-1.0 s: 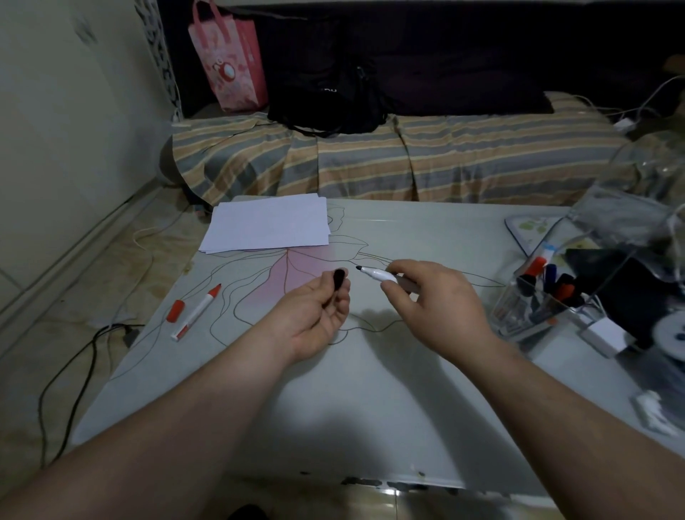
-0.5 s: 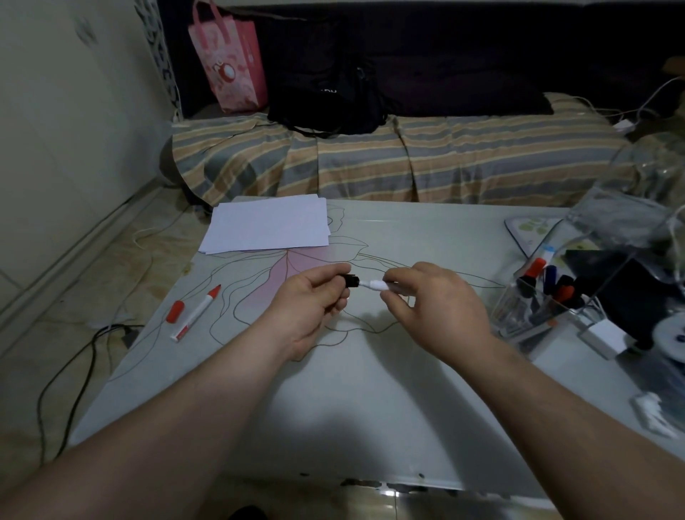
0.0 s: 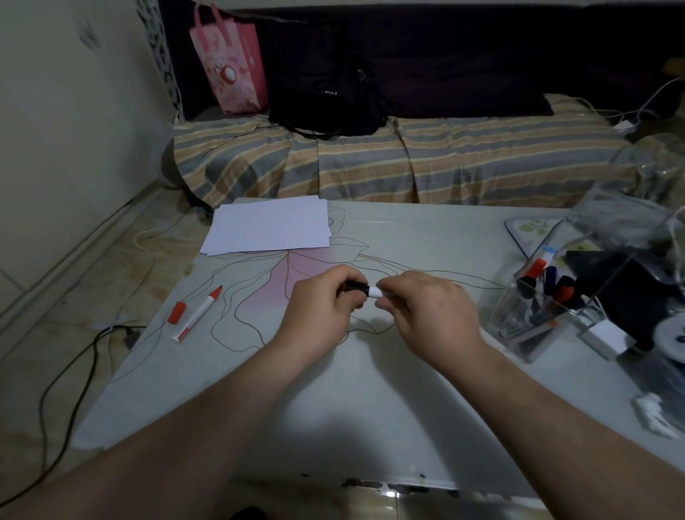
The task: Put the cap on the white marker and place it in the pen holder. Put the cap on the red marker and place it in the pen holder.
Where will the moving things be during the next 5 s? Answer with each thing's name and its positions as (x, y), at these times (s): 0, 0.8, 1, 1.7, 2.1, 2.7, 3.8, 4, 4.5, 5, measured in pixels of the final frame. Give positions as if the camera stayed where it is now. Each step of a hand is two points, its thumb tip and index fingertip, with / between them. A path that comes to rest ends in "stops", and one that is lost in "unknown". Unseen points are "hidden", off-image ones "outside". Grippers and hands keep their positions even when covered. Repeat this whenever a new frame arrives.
white marker with black tip: (380, 293) (585, 263) hidden hidden hidden hidden hidden hidden hidden hidden
black marker cap: (358, 287) (614, 220) (537, 283) hidden hidden hidden hidden hidden hidden hidden
red marker with white barrel: (198, 314) (198, 314) (198, 314) (230, 306) (248, 302) (363, 370) (393, 295) (390, 289) (418, 282) (621, 243)
red marker cap: (177, 312) (177, 312) (177, 312) (177, 312) (233, 319) (333, 330) (353, 292) (365, 288) (389, 277) (674, 200)
left hand: (359, 294)/(366, 287) (513, 326)/(531, 305) (518, 348)/(543, 317) (247, 300)/(250, 290) (252, 317)/(257, 313) (354, 339)/(351, 331) (354, 301)/(361, 285) (367, 292)/(376, 281) (396, 277)/(400, 274) (455, 308)/(465, 291)
right hand: (378, 299)/(384, 295) (585, 245)/(612, 204) (545, 285)/(547, 280) (389, 303)/(373, 293) (354, 332)/(336, 324) (363, 347)/(371, 362) (381, 296)/(386, 290) (379, 293)/(384, 288) (400, 287)/(401, 274) (631, 218)/(674, 177)

